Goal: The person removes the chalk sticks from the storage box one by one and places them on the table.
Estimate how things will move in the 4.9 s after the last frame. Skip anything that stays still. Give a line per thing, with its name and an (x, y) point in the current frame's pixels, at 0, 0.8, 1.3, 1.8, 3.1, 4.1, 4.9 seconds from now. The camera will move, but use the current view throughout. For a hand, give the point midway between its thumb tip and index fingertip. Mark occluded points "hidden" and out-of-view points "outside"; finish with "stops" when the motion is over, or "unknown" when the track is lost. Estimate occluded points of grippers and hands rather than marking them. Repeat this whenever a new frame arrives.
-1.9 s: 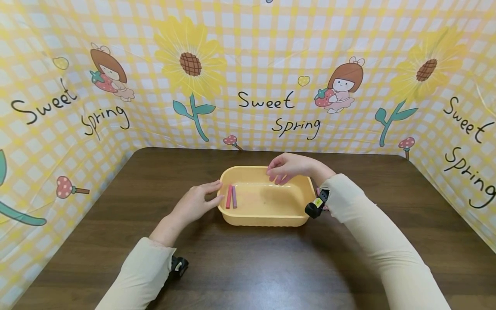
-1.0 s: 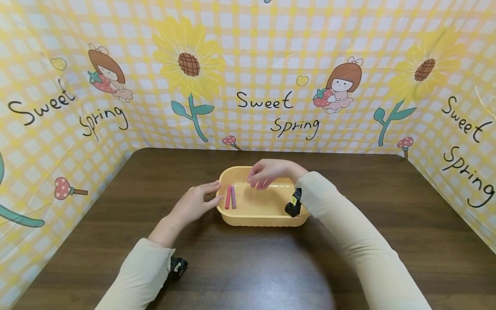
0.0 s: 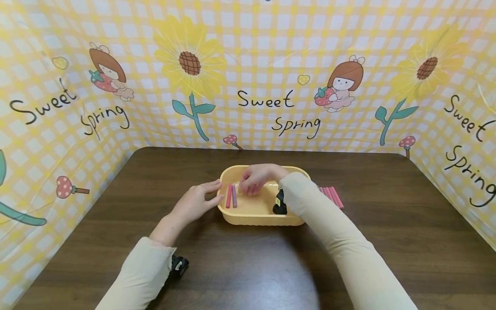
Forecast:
purple chalk stick: (235, 196) (235, 196) (239, 196) (243, 192) (263, 177) (292, 175) (322, 177)
right hand: (234, 190) (228, 195) (231, 196) (235, 189) (255, 175) (283, 174) (312, 176)

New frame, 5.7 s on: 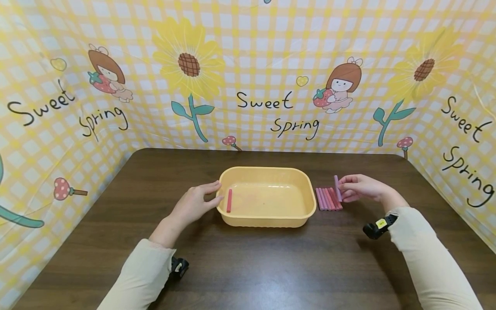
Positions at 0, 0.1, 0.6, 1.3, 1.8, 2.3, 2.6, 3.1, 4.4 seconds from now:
purple chalk stick: (338, 189) (339, 189) (342, 196) stops
right hand: (329, 187) (330, 188) (332, 195) (331, 194) (321, 181) (296, 175) (282, 174) (266, 174) (235, 184)

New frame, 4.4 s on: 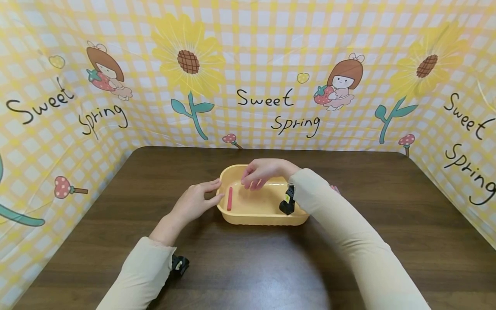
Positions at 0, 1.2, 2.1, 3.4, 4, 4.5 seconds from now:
pinkish-red chalk stick: (229, 199) (230, 198) (238, 197) (257, 177) (274, 177) (284, 179)
right hand: (235, 183) (223, 195) (228, 195) (248, 174) (264, 174) (275, 175)

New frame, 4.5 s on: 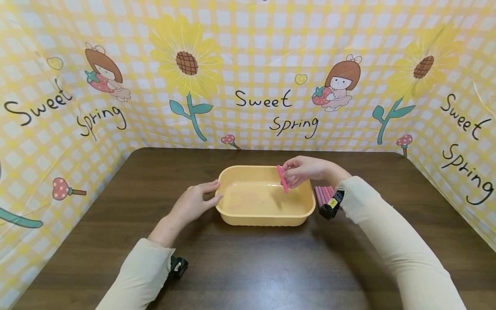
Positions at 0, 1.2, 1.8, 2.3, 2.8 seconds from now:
pinkish-red chalk stick: (283, 179) (318, 180) (334, 184) (342, 188) (344, 193)
right hand: (273, 176) (308, 176) (324, 181) (332, 184) (333, 190)

